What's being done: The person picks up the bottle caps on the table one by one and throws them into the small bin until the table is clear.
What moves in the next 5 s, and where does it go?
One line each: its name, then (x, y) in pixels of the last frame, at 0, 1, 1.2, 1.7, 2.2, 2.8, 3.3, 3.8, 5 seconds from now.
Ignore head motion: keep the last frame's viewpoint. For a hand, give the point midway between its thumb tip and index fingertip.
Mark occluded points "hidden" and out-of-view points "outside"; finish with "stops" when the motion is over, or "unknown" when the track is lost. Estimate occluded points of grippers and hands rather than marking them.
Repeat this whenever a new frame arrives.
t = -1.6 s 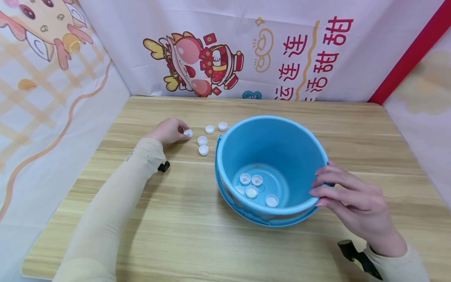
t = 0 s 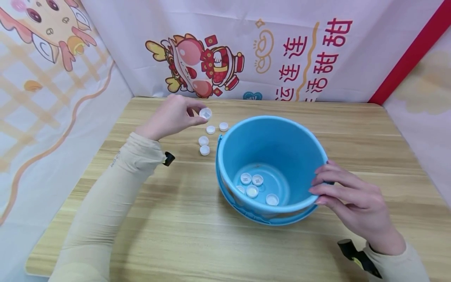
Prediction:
white bottle cap: (205, 114) (249, 122) (252, 125) (255, 176) stops
left hand: (204, 117) (247, 126) (250, 129) (248, 128) (216, 123) (200, 134) (199, 137) (203, 138) (206, 147)

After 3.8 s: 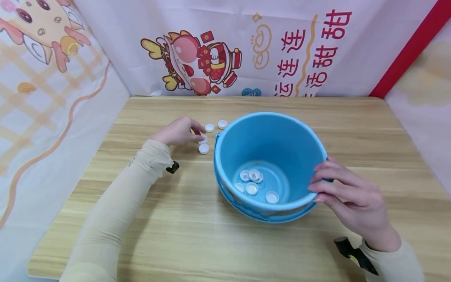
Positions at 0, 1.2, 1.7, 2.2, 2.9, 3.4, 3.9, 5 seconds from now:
white bottle cap: (204, 148) (203, 149) (203, 148) (204, 148) (205, 151) (209, 149) (209, 148) (249, 122)
left hand: (202, 137) (205, 145) (204, 149) (203, 150) (204, 153) (208, 148) (211, 147) (249, 124)

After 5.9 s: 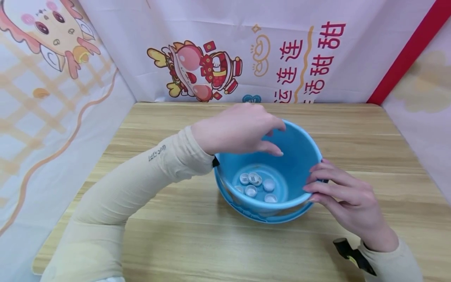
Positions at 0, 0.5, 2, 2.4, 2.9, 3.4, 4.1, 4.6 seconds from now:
white bottle cap: (205, 143) (205, 143) (204, 141) (210, 135) (220, 127) (222, 119) (274, 152) (282, 156)
left hand: (279, 144) (235, 123) (204, 144) (209, 139) (221, 131) (223, 124) (272, 159) (280, 162)

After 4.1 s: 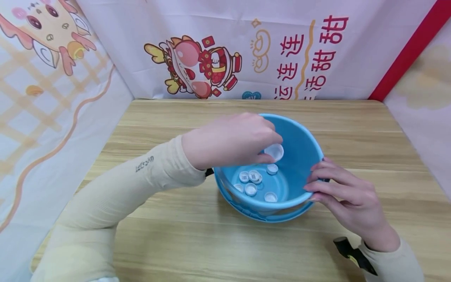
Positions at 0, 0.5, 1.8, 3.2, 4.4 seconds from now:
white bottle cap: (274, 151) (282, 156) (271, 193) stops
white bottle cap: (210, 130) (210, 130) (210, 130) (207, 122) (250, 133)
left hand: (272, 158) (280, 161) (200, 114) (208, 124) (251, 140)

